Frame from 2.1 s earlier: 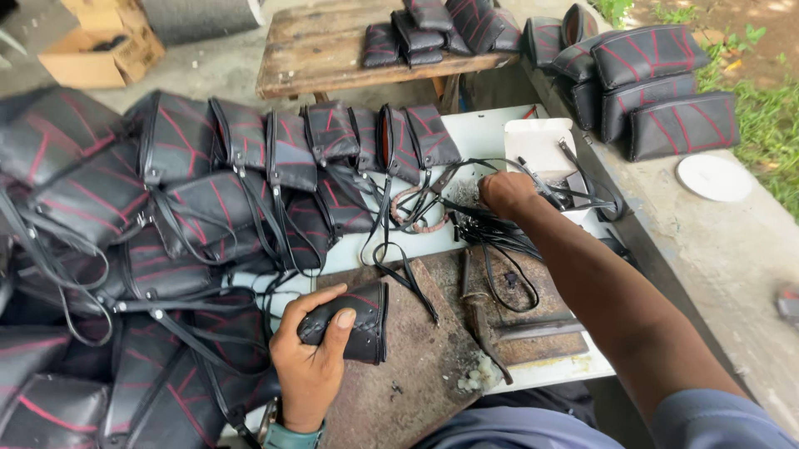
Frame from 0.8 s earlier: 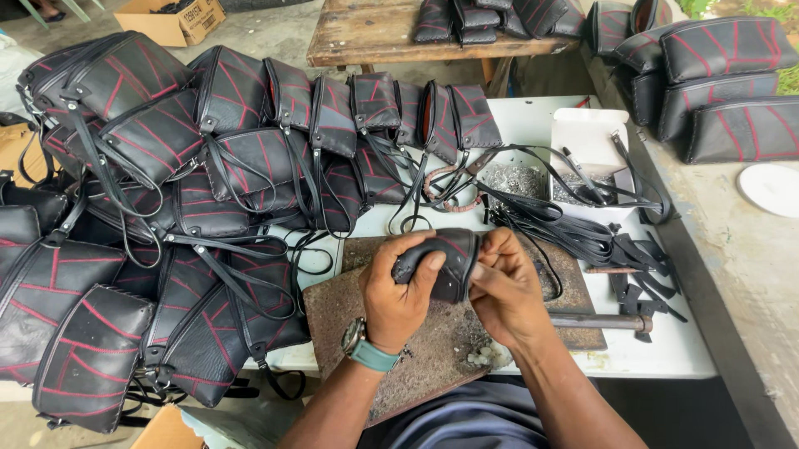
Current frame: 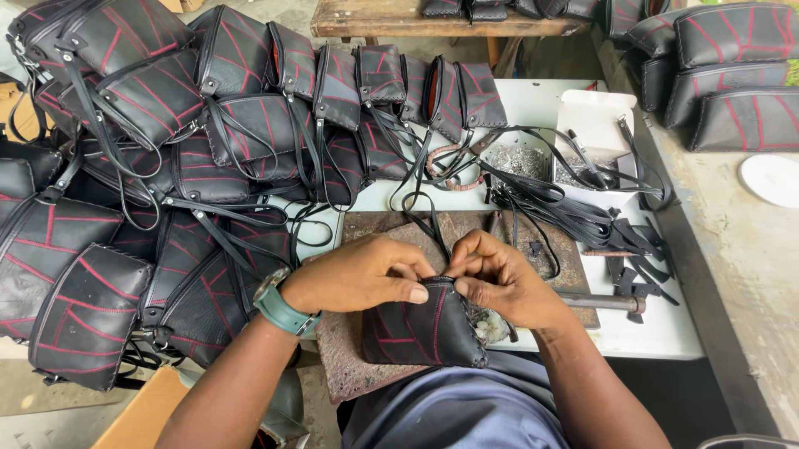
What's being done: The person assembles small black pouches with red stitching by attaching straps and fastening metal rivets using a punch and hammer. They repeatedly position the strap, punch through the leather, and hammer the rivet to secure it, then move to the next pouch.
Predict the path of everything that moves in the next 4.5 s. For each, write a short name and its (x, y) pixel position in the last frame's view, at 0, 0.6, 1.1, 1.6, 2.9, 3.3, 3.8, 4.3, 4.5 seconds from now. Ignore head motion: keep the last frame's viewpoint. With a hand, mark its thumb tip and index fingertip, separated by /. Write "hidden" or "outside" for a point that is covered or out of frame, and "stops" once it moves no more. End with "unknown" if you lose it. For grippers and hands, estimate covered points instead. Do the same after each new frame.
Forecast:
black pouch with red stitching: (422, 327) (391, 241) (397, 251) (414, 247) stops
black wrist strap with metal ring: (424, 224) (424, 224) (424, 224) (452, 198) (536, 261) (534, 240) (528, 251) (525, 253) (519, 284)
small black leather tab: hidden hidden hidden hidden (607, 216) (570, 212) (551, 213) (564, 220) (545, 230)
worn brown work board: (375, 337) (406, 317) (413, 269) (466, 234) stops
left hand: (420, 298)/(425, 285) (348, 252)/(363, 218) (400, 307)/(407, 290) (456, 240)/(462, 238) (533, 202)/(529, 200) (537, 217)/(524, 210) (528, 223)/(514, 219) (521, 227)/(514, 215) (522, 231)/(521, 216)
right hand: (455, 286)/(457, 267) (438, 366)/(434, 341) (462, 322)/(460, 304) (657, 250)/(656, 243) (605, 214)/(623, 205) (571, 224)/(583, 203) (570, 220)/(573, 205) (572, 225)/(576, 210) (542, 243)/(547, 226)

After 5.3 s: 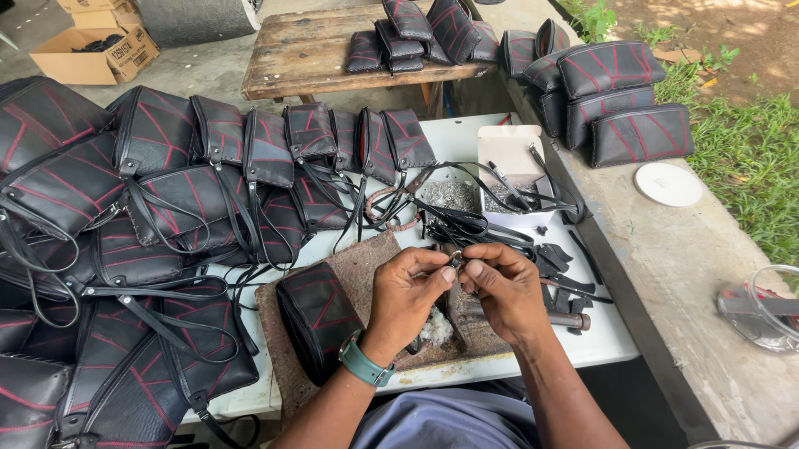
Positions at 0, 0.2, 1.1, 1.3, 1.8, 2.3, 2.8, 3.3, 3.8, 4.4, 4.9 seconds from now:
black wrist strap with metal ring: (452, 299) (454, 306) (440, 319) (451, 319) (455, 329) (450, 332) (434, 352) (436, 347) (448, 347) (459, 358) (454, 363)
small black leather tab: (463, 262) (472, 268) (518, 271) (488, 281) (473, 277) (477, 298) (475, 306) (485, 294) (467, 309) (465, 314) (463, 318)
left hand: (453, 273)/(448, 261) (458, 281)/(457, 271) (453, 283)/(453, 269) (463, 285)/(468, 261) (458, 287)/(464, 264) (462, 305)/(470, 285) (459, 321)/(464, 297) (456, 301)/(458, 282) (454, 324)/(457, 299) (464, 331)/(464, 303) (462, 336)/(467, 306)
right hand: (475, 264)/(472, 254) (470, 269)/(476, 262) (507, 280)/(508, 265) (488, 291)/(485, 275) (484, 293)/(487, 279) (485, 314)/(490, 305) (471, 316)/(490, 316) (471, 296)/(486, 288) (474, 320)/(482, 313) (484, 327)/(493, 318) (482, 330)/(495, 322)

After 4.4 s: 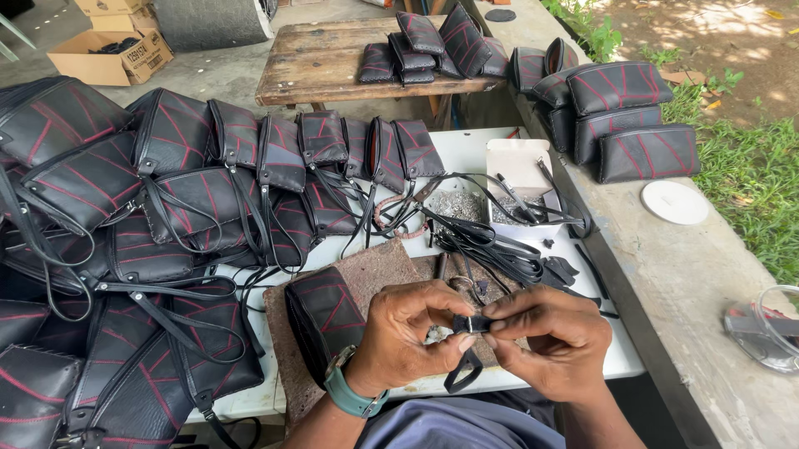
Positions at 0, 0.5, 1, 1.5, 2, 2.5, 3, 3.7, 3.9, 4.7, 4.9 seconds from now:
black pouch with red stitching: (325, 318) (325, 318) (325, 318) (325, 330) (413, 275) (408, 271) (403, 267) (404, 269) (405, 266) (397, 275) (386, 282)
black wrist strap with metal ring: (464, 368) (459, 373) (454, 377) (516, 402) (487, 384) (456, 377) (451, 375) (450, 377) (451, 377) (435, 380) (427, 375)
small black leather tab: (471, 324) (469, 329) (458, 325) (477, 297) (474, 289) (420, 302) (411, 300) (414, 301) (416, 299) (398, 316) (389, 315)
left hand: (470, 341)/(471, 313) (468, 346)/(473, 316) (463, 341)/(471, 310) (342, 379)/(324, 382) (393, 283)/(404, 278) (400, 291)/(407, 288) (393, 296)/(405, 295) (392, 295)/(404, 301) (406, 303)/(414, 298) (399, 309)/(404, 292) (387, 311)/(395, 292)
right hand: (489, 337)/(499, 329) (487, 341)/(500, 333) (477, 348)/(483, 327) (478, 309)/(485, 282) (478, 301)/(477, 276) (432, 305)/(434, 306) (431, 305)/(435, 297) (433, 309)/(440, 297) (437, 309)/(442, 299) (450, 313)/(453, 312) (532, 198)/(536, 195)

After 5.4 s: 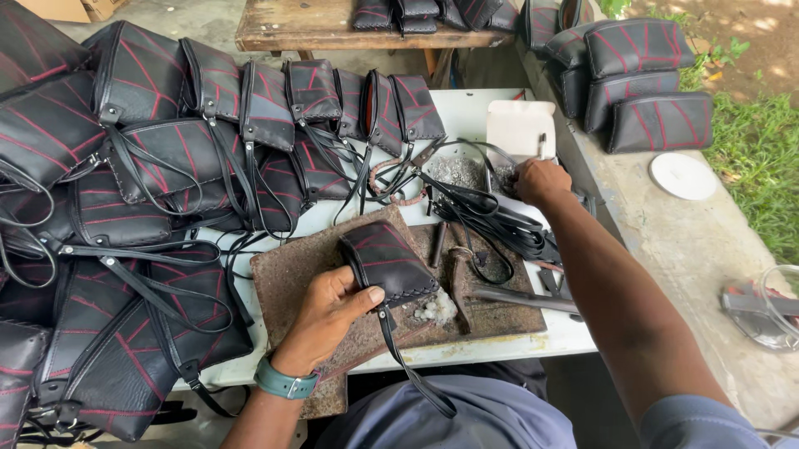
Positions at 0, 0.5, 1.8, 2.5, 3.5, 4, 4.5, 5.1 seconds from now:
black pouch with red stitching: (387, 263) (395, 253) (400, 236) (396, 221) (384, 231) (361, 258) (380, 276) (387, 284)
black wrist strap with metal ring: (411, 368) (401, 349) (420, 326) (425, 317) (453, 319) (439, 317) hidden hidden
small black leather tab: (380, 303) (385, 294) (416, 259) (421, 261) hidden hidden hidden hidden
left hand: (378, 293)/(390, 279) (384, 287)/(394, 275) (410, 261)/(415, 252) (418, 262)/(420, 256) (434, 289)/(426, 279) (416, 290)/(400, 294) (371, 273)/(359, 275) (366, 290)/(356, 297)
right hand: (528, 180)/(529, 181) (520, 180)/(521, 177) (433, 261)/(434, 249) (427, 273)/(433, 260) (440, 284)/(454, 268) (429, 286)/(431, 260) (407, 311)/(406, 308) (417, 338)/(418, 337)

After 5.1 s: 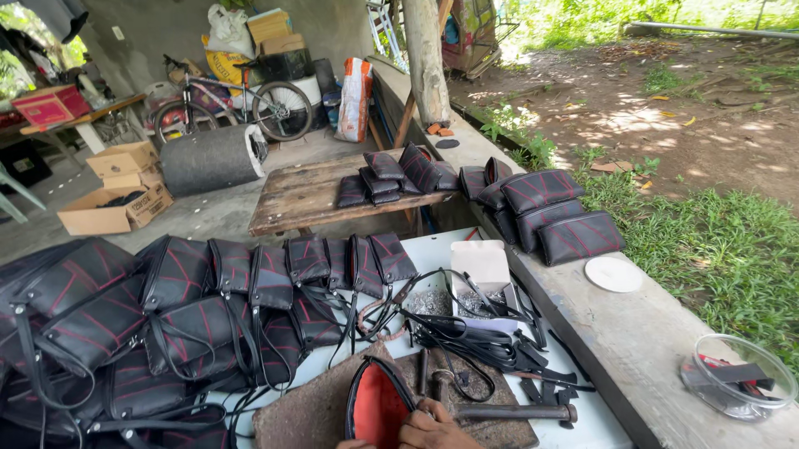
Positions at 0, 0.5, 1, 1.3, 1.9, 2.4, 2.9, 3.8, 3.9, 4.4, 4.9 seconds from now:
black pouch with red stitching: (378, 403) (388, 406) (383, 406) (381, 410) (378, 397) (387, 364) (414, 374) (402, 373) (403, 373) (408, 391) (401, 398)
black wrist strap with metal ring: hidden hidden hidden hidden outside (414, 385) (447, 278) (481, 387) (482, 390) (456, 306) (456, 315)
small black leather tab: hidden hidden hidden hidden hidden (406, 366) (399, 348) hidden hidden hidden hidden
short metal punch rod: (422, 372) (422, 372) (422, 372) (422, 372) (422, 372) (459, 405) (473, 369) (459, 379) (460, 383) hidden hidden
left hand: (360, 413)/(352, 423) outside outside outside outside (398, 389)/(397, 368) (397, 376)/(401, 370) (409, 371)/(408, 367) (410, 372)/(408, 370) (409, 375)/(409, 375) (401, 375)/(408, 376)
right hand: outside outside outside outside outside/(386, 444) (438, 421)/(420, 411) (450, 334)/(469, 314) (421, 365)/(414, 346) (422, 377)/(415, 353) (427, 363)/(425, 324) (421, 361)/(418, 328)

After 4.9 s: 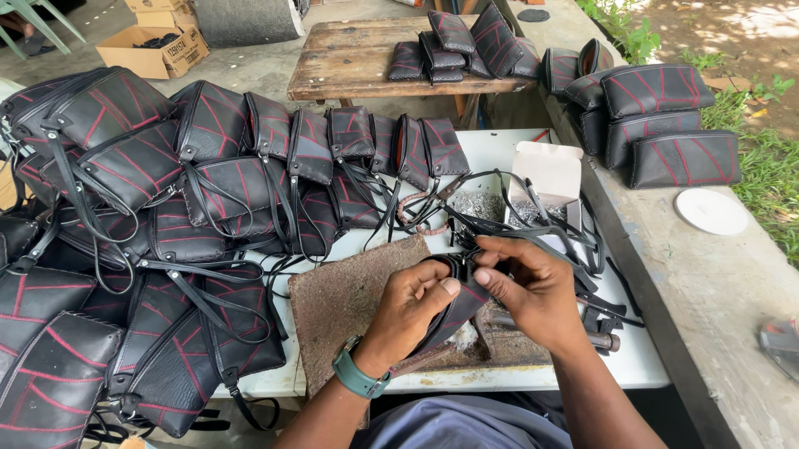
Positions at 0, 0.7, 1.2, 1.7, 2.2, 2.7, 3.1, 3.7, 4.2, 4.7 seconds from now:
black pouch with red stitching: (452, 309) (441, 313) (427, 315) (406, 289) (397, 295) (426, 297) (431, 300) (426, 263) (440, 301) (444, 300)
black wrist strap with metal ring: (531, 234) (533, 257) (437, 240) (423, 337) (290, 183) (392, 179) (444, 166) (521, 335) (478, 344) (515, 270)
small black leather tab: hidden hidden (413, 275) (387, 270) (405, 266) (424, 262) (436, 265) (439, 258) (456, 298) (452, 279)
left hand: (456, 287)/(462, 289) (436, 286)/(438, 292) (407, 289)/(412, 292) (384, 291)/(382, 293) (357, 233)/(364, 241) (423, 273)/(416, 286) (432, 283)/(432, 283) (439, 295)/(434, 286) (446, 317)/(447, 311) (437, 293)/(436, 298)
right hand: (479, 276)/(481, 242) (454, 281)/(463, 255) (476, 265)/(465, 234) (538, 221)/(534, 216) (535, 200)/(536, 196) (436, 294)/(438, 280) (446, 280)/(450, 269) (450, 288)/(467, 258) (463, 308)/(459, 284) (472, 252)/(471, 252)

